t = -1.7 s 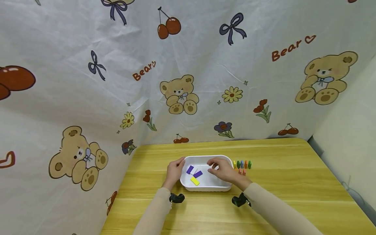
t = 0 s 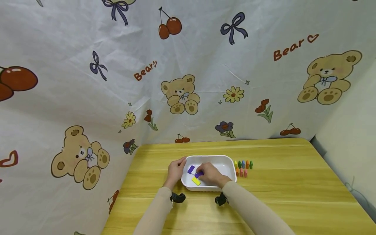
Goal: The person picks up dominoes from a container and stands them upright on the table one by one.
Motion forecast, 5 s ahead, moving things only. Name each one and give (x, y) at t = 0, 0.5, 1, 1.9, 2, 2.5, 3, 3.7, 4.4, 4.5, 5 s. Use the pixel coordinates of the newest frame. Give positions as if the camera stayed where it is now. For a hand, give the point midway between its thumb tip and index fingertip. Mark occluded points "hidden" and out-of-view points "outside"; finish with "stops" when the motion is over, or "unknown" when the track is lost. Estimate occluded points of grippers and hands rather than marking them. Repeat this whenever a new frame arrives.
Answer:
purple domino: (199, 174) (199, 174) (202, 171) (211, 169) (213, 168) (222, 164) (229, 164) (244, 164) (250, 168) (251, 169) (249, 172)
right hand: (200, 176) (199, 177) (204, 173) (212, 171) (213, 171) (222, 166) (230, 167) (245, 166) (253, 170) (253, 171) (252, 174)

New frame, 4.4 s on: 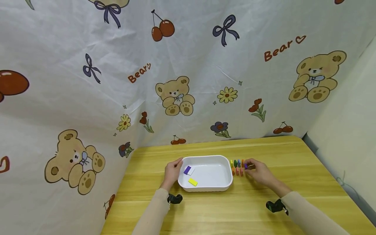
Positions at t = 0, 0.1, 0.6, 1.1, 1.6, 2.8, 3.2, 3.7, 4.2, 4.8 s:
right hand: (248, 169) (248, 170) (247, 173) (247, 172) (248, 169) (208, 173) (200, 175) (198, 176) (195, 180) (193, 182)

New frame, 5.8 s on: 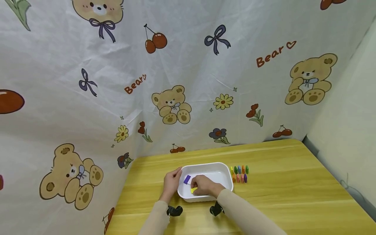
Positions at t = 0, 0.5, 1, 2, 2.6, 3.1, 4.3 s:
yellow domino: (194, 190) (193, 186) (199, 177) (207, 175) (214, 173) (221, 171) (242, 168)
right hand: (196, 193) (196, 189) (201, 179) (210, 179) (216, 177) (223, 175) (244, 170)

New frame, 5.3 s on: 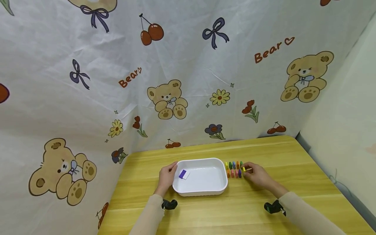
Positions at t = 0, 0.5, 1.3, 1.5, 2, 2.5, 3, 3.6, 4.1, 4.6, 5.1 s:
right hand: (246, 172) (246, 173) (238, 168) (232, 167) (220, 169) (210, 171) (199, 173) (191, 176) (188, 177) (189, 179) (187, 181)

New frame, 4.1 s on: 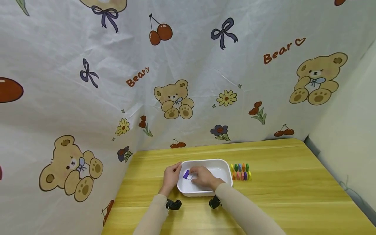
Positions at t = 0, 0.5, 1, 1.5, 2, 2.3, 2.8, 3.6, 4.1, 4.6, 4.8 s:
white domino: (190, 176) (191, 177) (191, 178) (191, 179) (191, 179) (194, 179) (198, 180) (210, 177) (220, 171) (231, 168) (235, 167)
right hand: (193, 178) (194, 179) (192, 182) (192, 182) (193, 181) (195, 182) (200, 182) (212, 180) (223, 174) (233, 170) (237, 169)

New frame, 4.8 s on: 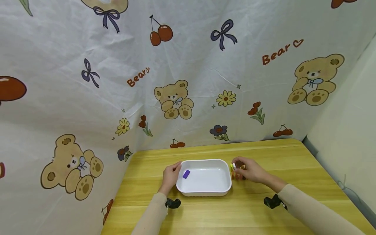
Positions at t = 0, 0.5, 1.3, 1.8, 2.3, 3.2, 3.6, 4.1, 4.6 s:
white domino: (234, 166) (247, 164) (251, 164) stops
right hand: (236, 168) (249, 166) (253, 167) (253, 167) (253, 166) (241, 169) (229, 171) (212, 173) (202, 175)

